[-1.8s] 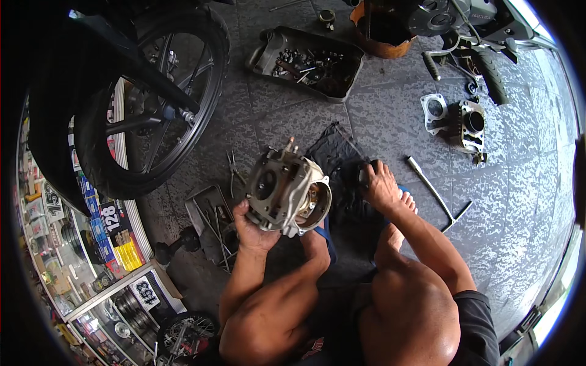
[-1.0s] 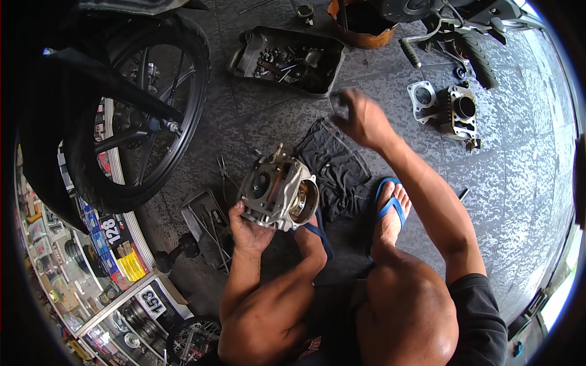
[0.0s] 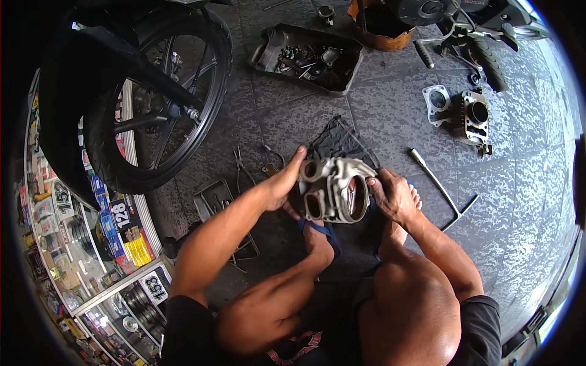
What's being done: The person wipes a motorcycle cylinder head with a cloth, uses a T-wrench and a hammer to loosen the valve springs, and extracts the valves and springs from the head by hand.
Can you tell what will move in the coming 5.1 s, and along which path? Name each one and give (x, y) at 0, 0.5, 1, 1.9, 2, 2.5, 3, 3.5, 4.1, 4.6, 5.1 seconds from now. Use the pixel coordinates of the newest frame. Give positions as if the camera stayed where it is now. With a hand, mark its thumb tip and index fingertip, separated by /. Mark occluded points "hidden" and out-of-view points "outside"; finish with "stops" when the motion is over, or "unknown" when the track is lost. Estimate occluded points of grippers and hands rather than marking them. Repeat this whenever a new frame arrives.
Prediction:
finned cylinder head: (336, 189) (331, 177) (334, 182) stops
black cloth: (339, 148) (339, 148) (339, 154) (323, 155) stops
grey rag: (222, 235) (222, 235) (222, 235) (222, 235) (222, 235) (213, 259) (263, 249) (256, 232) (258, 160) (463, 157) (285, 191)
left hand: (303, 146)/(326, 178) (335, 143)/(319, 171) (304, 141)/(287, 154) (269, 217)/(263, 217) (260, 214)/(253, 215) (224, 256)/(224, 254) (231, 236)/(244, 221) (239, 220)/(253, 205) (320, 191)/(294, 165) (356, 192)/(331, 148) (261, 158)/(303, 132)
right hand: (368, 181)/(376, 182) (353, 192)/(351, 207) (356, 206)/(354, 202) (403, 135)/(401, 129) (402, 129)/(400, 123) (254, 218)/(266, 223) (236, 228)/(247, 234) (239, 222)/(244, 208) (252, 134)/(272, 129) (469, 115)/(472, 128) (297, 155)/(274, 116)

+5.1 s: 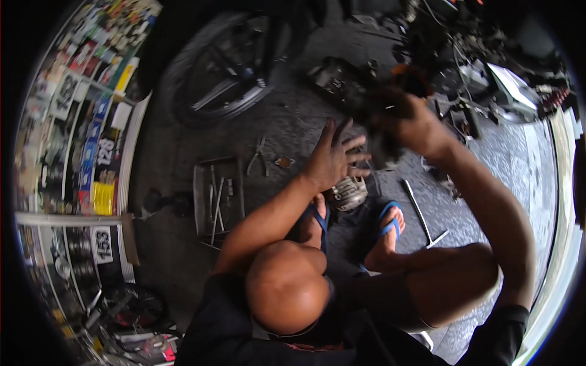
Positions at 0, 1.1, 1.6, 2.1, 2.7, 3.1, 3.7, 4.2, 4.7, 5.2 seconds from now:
grey rag: (386, 124) (235, 179) (227, 193) (221, 206) stops
T-handle socket wrench: (419, 214) hidden (416, 207) (420, 214) (426, 142) (400, 158) (396, 163) (402, 164) (390, 166) (408, 154)
left hand: (333, 126)/(355, 127) (209, 180)/(220, 181) (265, 172)/(258, 169) (346, 222)/(341, 223) (402, 166)/(403, 151) (390, 173)/(385, 171) (393, 178)/(390, 172) (419, 166)/(409, 171) (408, 166)/(403, 171) (424, 168)/(416, 171)
right hand: (378, 122)/(365, 100) (239, 185)/(250, 181) (429, 237)/(433, 236) (431, 240)/(434, 238) (438, 145)/(442, 149) (414, 152)/(419, 155) (406, 161)/(413, 160) (404, 128)/(408, 107) (397, 117)/(404, 99) (441, 127)/(424, 137)

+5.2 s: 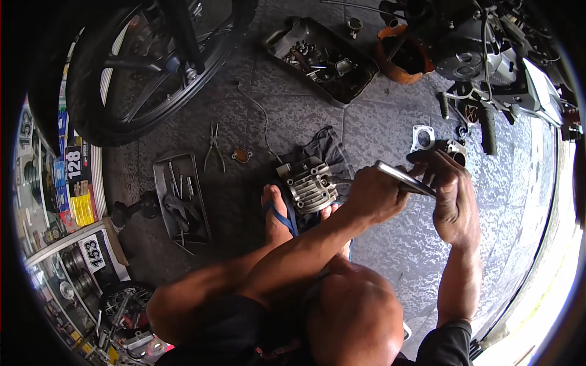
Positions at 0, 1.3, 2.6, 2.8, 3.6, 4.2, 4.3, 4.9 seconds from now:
T-handle socket wrench: (389, 186) (367, 178) (376, 182) (401, 174) (378, 180) (383, 182) (378, 178) (377, 179)
left hand: (412, 184)/(402, 184) (388, 191)/(386, 188) (387, 188)/(381, 186) (410, 171)/(401, 173) (393, 179)/(384, 179) (399, 180)/(391, 181) (384, 173)/(379, 175) (392, 169)/(381, 177)
right hand: (449, 178)/(418, 158) (358, 159)/(389, 178) (360, 154)/(382, 106) (477, 155)/(431, 103) (395, 138)/(396, 120) (383, 137)/(387, 111) (386, 130)/(395, 97) (406, 135)/(407, 117)

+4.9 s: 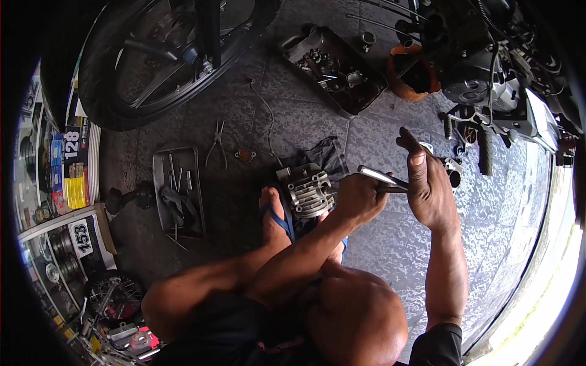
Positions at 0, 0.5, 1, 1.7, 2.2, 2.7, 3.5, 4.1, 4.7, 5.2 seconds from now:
T-handle socket wrench: (380, 188) (377, 188) (365, 172) (384, 195) (374, 192) (380, 190) (395, 197) (416, 226) (390, 230) (379, 224)
left hand: (392, 181)/(382, 188) (389, 181)/(380, 185) (376, 168)/(368, 178) (389, 187)/(378, 191) (380, 180)/(370, 187) (383, 181)/(371, 191) (400, 184)/(387, 189) (378, 220)/(375, 198) (311, 216)/(315, 171) (390, 226)/(383, 213)
right hand: (415, 150)/(412, 133) (397, 152)/(401, 131) (431, 119)/(432, 93) (407, 200)/(410, 198) (391, 196)/(398, 195) (403, 163)/(397, 124) (416, 202)/(423, 195) (458, 228)/(453, 238) (415, 250)/(417, 244) (403, 248)/(400, 232)

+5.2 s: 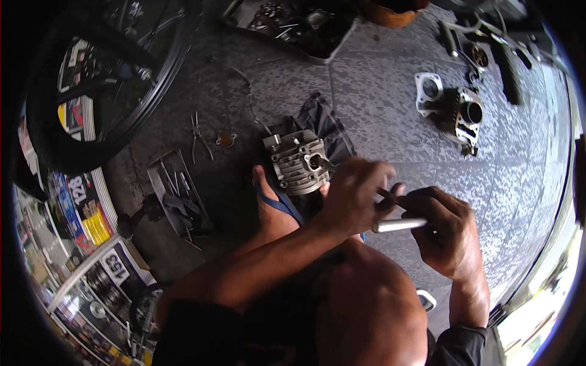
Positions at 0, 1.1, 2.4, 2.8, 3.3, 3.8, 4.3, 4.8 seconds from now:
T-handle socket wrench: (380, 192) (363, 188) (399, 186) (320, 133) (182, 223) (199, 181) (403, 129) (410, 128)
left hand: (397, 189)/(384, 174) (388, 164)/(370, 176) (423, 162)/(402, 169) (347, 136)/(322, 165) (198, 228)/(206, 224) (194, 144)/(198, 148) (239, 131)/(246, 133) (219, 141)/(206, 133)
right hand: (416, 222)/(407, 202) (387, 216)/(380, 184) (493, 170)/(475, 146) (435, 225)/(436, 209) (403, 193)/(406, 188) (418, 152)/(411, 139) (410, 161)/(415, 167) (429, 148)/(429, 146)

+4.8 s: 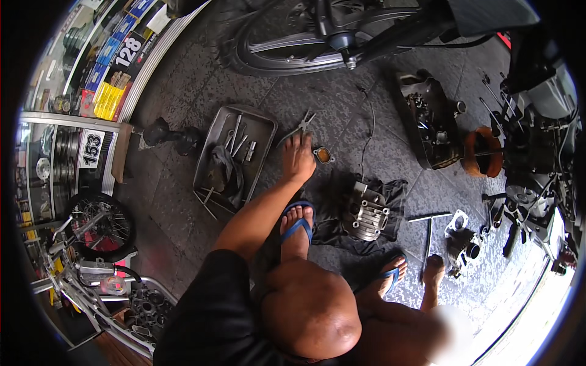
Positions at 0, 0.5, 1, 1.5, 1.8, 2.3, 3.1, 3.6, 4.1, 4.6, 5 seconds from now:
T-handle socket wrench: (429, 240) (432, 245) (429, 238) (428, 237) (423, 246) (428, 241) (416, 239) stops
long-nose pliers: (301, 127) (303, 127) (302, 133) (236, 154) hidden hidden hidden hidden hidden hidden hidden
small orange-centred flange cover: (323, 155) (323, 155) (323, 155) (323, 155) (323, 155) (323, 155) (318, 162) (293, 171) (326, 152) (380, 155) (405, 176)
left hand: (312, 151)/(308, 135) (320, 147)/(321, 133) (309, 141)/(300, 133) (245, 156)/(230, 155) (271, 152)/(265, 143) (309, 165)/(321, 145) (310, 174)/(305, 157) (286, 182)/(278, 169) (317, 160)/(312, 147) (362, 163)/(365, 145) (384, 180)/(389, 163)
right hand: (432, 258)/(432, 258) (429, 267)/(426, 269) (425, 259)/(422, 259) (423, 247)/(423, 246) (428, 227)/(428, 228) (418, 245)/(418, 245) (456, 121)/(464, 115) (457, 102)/(461, 101) (467, 245)/(481, 243) (485, 234)/(489, 236) (481, 227)/(480, 227)

